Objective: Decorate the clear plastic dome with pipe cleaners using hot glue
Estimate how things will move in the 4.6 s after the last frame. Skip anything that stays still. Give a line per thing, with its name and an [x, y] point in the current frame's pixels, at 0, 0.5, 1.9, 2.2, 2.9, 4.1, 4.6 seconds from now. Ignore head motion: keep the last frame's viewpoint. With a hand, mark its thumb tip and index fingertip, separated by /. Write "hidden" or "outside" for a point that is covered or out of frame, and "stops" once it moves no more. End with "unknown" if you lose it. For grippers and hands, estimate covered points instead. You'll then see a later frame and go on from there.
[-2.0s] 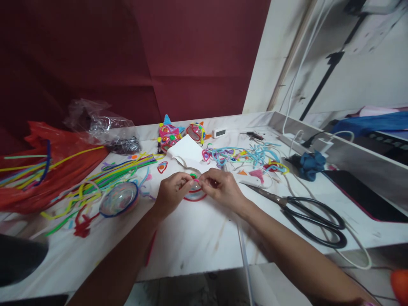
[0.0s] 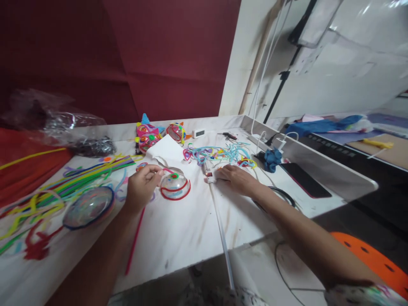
long pink pipe cleaner: [142, 214] [141, 213] [147, 202] [147, 202] [141, 215] [134, 240] [133, 243]
white hot glue gun: [209, 173] [208, 169] [289, 170] [302, 172] [206, 192] [201, 173] [200, 184]
left hand: [161, 174]/[160, 174] [160, 174]/[158, 175] [220, 183]/[217, 189] unknown
right hand: [228, 180]/[217, 178] [223, 172]/[216, 171] [276, 179]/[291, 191] [282, 185]/[280, 196] [213, 204]/[210, 208] [210, 193]/[210, 198] [213, 199]/[215, 204]

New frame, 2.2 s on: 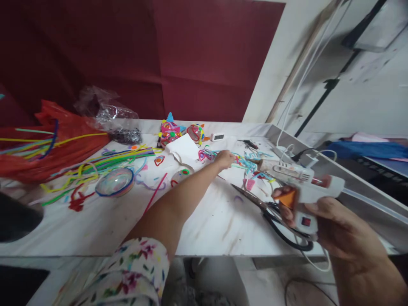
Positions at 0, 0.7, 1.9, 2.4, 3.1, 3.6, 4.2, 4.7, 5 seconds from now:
long pink pipe cleaner: [158, 188] [151, 198] [142, 217] [141, 219] stops
white hot glue gun: [298, 183] [212, 187] [212, 175] [211, 183] [207, 183] stops
right hand: [293, 201]/[290, 213] [215, 203]/[213, 207] [214, 193]/[215, 198] [217, 200]/[218, 206] [215, 199]/[215, 205] [215, 199]/[213, 204] [214, 197]/[215, 205] stops

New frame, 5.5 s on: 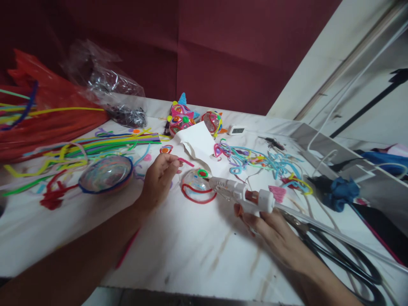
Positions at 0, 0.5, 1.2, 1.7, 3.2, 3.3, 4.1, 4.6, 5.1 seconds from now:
right hand: [242, 209]/[240, 220] [242, 209]/[238, 220] [241, 211]/[235, 219] [241, 211]/[233, 215] [244, 217]/[236, 219] stops

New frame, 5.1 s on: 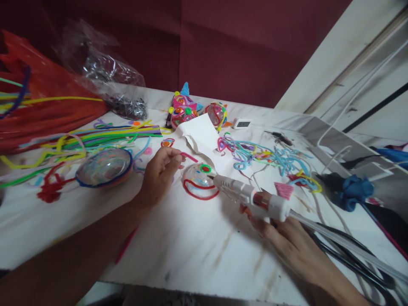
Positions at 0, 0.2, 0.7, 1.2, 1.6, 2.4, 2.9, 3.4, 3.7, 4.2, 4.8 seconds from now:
long pink pipe cleaner: [135, 230] [135, 231] [134, 231] [133, 232] [131, 234] [133, 233] [135, 230] [130, 237] [129, 238] [208, 177] [206, 176]
white hot glue gun: [250, 196] [252, 196] [255, 199] [248, 194] [245, 190] [252, 196] [255, 199] [268, 186] [252, 182] [235, 195] [233, 213]
left hand: [186, 155]/[181, 159] [186, 154]/[181, 160] [186, 155]/[181, 160] [185, 154]/[180, 160] [185, 154]/[180, 160] [185, 155]/[181, 160] [185, 157]/[181, 160] [196, 172]/[191, 174] [200, 175]/[192, 175] [203, 175]/[198, 175] [200, 173]/[198, 177]
right hand: [250, 216]/[243, 215] [252, 218]/[250, 230] [261, 229]/[254, 233] [246, 210]/[244, 219] [243, 208]/[240, 216] [253, 217]/[253, 230] [257, 220]/[250, 227] [260, 204]/[260, 198] [258, 200]/[254, 189] [247, 202]/[236, 194] [213, 184]/[207, 188]

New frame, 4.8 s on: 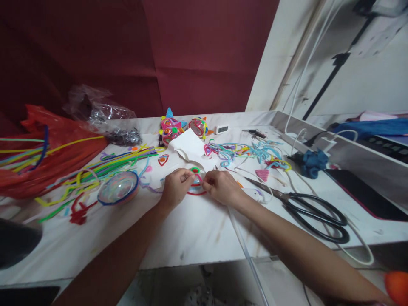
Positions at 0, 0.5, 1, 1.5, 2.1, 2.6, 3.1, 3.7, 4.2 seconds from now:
long pink pipe cleaner: [199, 178] [198, 176] [197, 175] [198, 175] [198, 175] [197, 175] [152, 234] [154, 223] [155, 221]
left hand: [193, 176]/[193, 180] [193, 176]/[192, 177] [187, 179]/[193, 176] stops
right hand: [206, 183]/[202, 187] [207, 182]/[203, 186] [207, 182]/[202, 186] [207, 182]/[202, 185] [207, 183]/[200, 183] [207, 181]/[194, 179] stops

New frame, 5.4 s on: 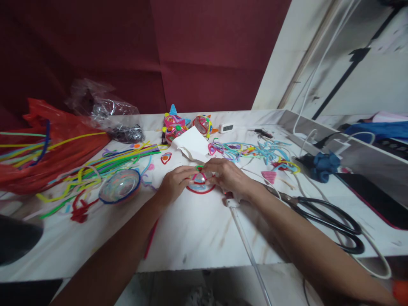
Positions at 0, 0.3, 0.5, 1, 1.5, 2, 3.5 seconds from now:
long pink pipe cleaner: [156, 223] [156, 224] [156, 222] [159, 215] [162, 204] [163, 201] [164, 199]

